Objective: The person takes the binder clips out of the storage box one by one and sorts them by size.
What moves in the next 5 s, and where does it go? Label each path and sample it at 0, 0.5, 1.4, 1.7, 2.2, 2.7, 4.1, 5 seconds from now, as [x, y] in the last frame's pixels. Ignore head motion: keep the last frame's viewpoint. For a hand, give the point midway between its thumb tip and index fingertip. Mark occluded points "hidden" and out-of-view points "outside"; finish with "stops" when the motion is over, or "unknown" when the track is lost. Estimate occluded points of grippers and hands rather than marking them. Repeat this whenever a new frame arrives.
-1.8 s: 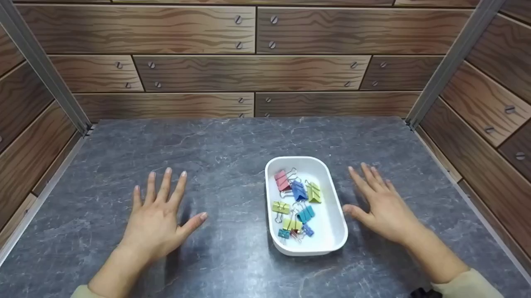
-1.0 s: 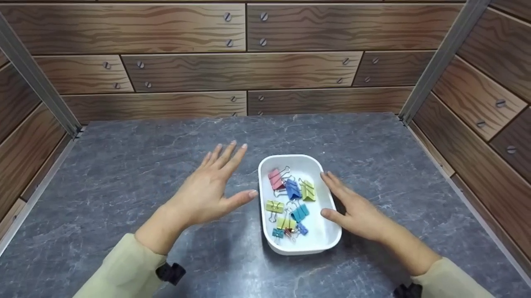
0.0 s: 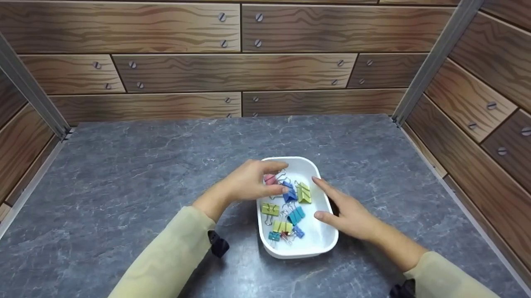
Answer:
large blue binder clip: [290, 192] [290, 192] [289, 193] [290, 194] [283, 194] [267, 174] [231, 175] [232, 180]
left hand: [295, 180] [294, 189] [291, 189] [293, 190] [296, 186] [278, 164] [240, 161] [241, 165]

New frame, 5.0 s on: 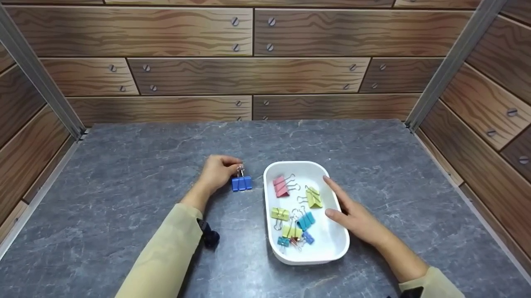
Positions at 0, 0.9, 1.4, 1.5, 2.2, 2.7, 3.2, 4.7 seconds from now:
left hand: [251, 168] [240, 161] [254, 147] [262, 148] [310, 173] [316, 180] [317, 187] [315, 191]

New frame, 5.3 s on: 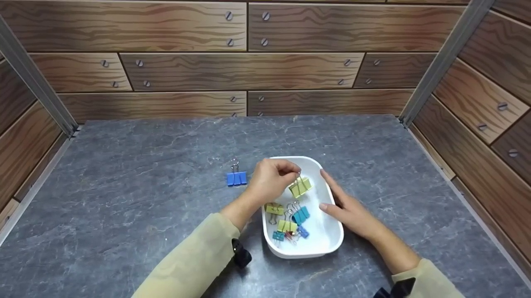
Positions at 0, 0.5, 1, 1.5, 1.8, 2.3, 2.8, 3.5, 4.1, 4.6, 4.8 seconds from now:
large yellow binder clip: [300, 187] [294, 174] [255, 157] [220, 160] [216, 166] [214, 174] [211, 179] stops
left hand: [306, 177] [299, 159] [263, 140] [231, 143] [227, 149] [227, 159] [224, 163] [222, 164] [218, 162] [233, 150] [255, 149]

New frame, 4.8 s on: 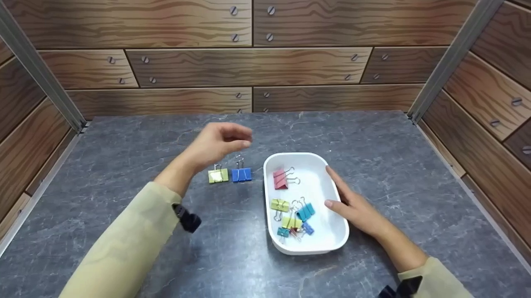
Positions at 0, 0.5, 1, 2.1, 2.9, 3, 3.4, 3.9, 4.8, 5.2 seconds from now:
large pink binder clip: [280, 180] [280, 180] [280, 180] [280, 180] [283, 189] [284, 189] [289, 184] [290, 173] [236, 146] [216, 145]
left hand: [260, 146] [298, 161] [305, 171] [304, 176] [306, 176] [306, 176] [307, 171] [304, 159] [247, 131] [226, 130]

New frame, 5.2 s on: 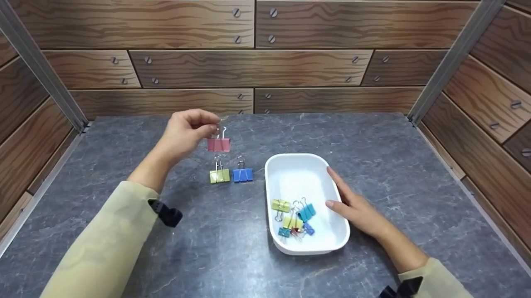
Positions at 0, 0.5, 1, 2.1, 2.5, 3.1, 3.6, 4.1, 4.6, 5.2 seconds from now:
large pink binder clip: [218, 145] [206, 158] [193, 168] [193, 179] stops
left hand: [228, 131] [213, 143] [199, 154] [201, 165] [202, 164] [202, 165] [197, 162] [213, 153] [267, 165] [307, 184]

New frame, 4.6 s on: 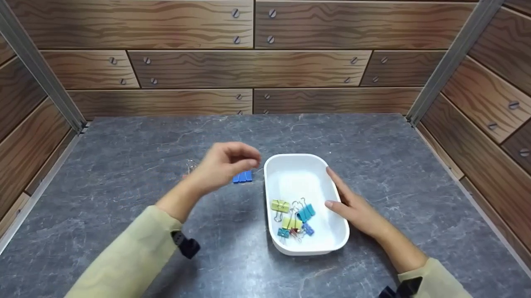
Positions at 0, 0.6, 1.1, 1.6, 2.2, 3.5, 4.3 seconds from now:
medium teal binder clip: [306, 213] [306, 213] [306, 213] [306, 213] [306, 213] [308, 205] [308, 190]
left hand: [266, 165] [307, 184] [310, 196] [311, 202] [311, 208] [313, 200] [312, 182]

